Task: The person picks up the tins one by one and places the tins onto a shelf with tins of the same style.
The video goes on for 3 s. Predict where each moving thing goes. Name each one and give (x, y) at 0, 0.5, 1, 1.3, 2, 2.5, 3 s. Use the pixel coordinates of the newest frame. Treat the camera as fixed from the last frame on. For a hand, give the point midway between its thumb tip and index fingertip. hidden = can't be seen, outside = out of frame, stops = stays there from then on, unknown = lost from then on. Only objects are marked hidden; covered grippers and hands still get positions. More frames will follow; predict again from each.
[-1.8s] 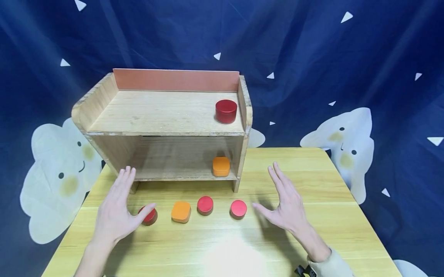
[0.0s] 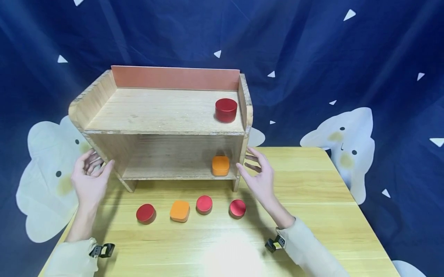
wooden two-tier shelf: (172, 129) (172, 129) (172, 129) (172, 129) (172, 130) (172, 130) (184, 131)
left hand: (100, 156) (101, 155) (101, 155) (100, 155) (100, 155) (101, 155) (113, 156)
right hand: (241, 157) (239, 153) (240, 153) (240, 153) (240, 154) (240, 155) (253, 155)

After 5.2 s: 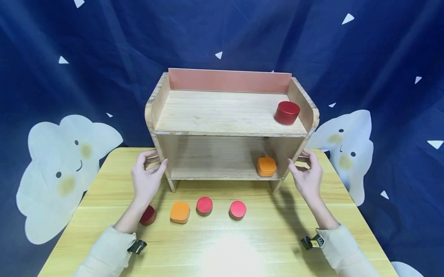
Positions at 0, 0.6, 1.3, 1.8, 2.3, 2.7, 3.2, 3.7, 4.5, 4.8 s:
round red tin: (147, 216) (147, 216) (147, 216) (147, 216) (147, 216) (147, 216) (147, 216) (146, 215) (158, 211) (167, 206)
left hand: (160, 156) (165, 155) (166, 160) (161, 177) (150, 192) (147, 205) (147, 215) (147, 215) (157, 211) (166, 207)

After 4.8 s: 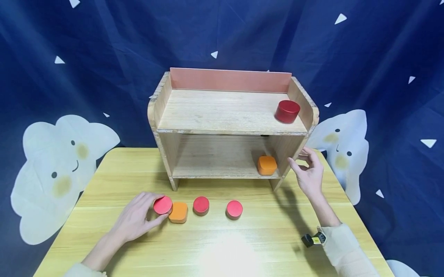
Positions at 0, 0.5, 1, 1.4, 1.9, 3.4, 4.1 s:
round red tin: (163, 206) (178, 199) (197, 193) (213, 186) (226, 176) (259, 121) (262, 114)
left hand: (163, 207) (178, 200) (198, 195) (213, 188) (227, 177) (261, 120) (265, 112)

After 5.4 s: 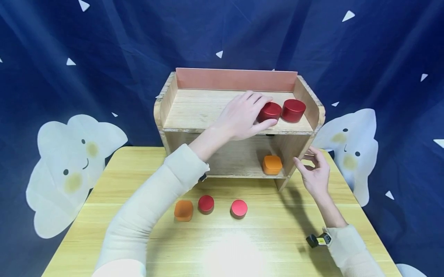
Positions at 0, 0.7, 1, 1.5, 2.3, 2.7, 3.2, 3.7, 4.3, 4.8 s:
left hand: (273, 110) (255, 118) (249, 128) (238, 142) (220, 175) (210, 189) (196, 204) (185, 210) stops

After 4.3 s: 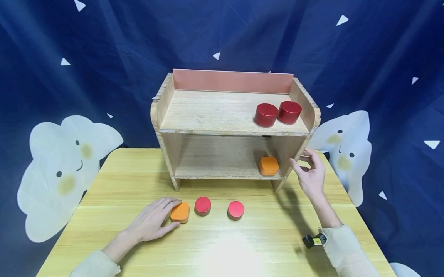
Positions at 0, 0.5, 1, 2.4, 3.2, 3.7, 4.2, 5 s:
square orange tin: (180, 212) (180, 213) (179, 211) (204, 198) (223, 188) (236, 182) (245, 178) (251, 172)
left hand: (179, 214) (180, 214) (178, 213) (204, 200) (222, 191) (235, 185) (244, 181) (250, 174)

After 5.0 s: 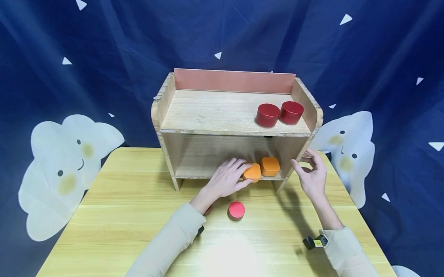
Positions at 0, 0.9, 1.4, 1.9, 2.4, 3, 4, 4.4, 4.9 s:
left hand: (252, 175) (251, 168) (246, 172) (235, 180) (220, 190) (207, 203) (205, 207) stops

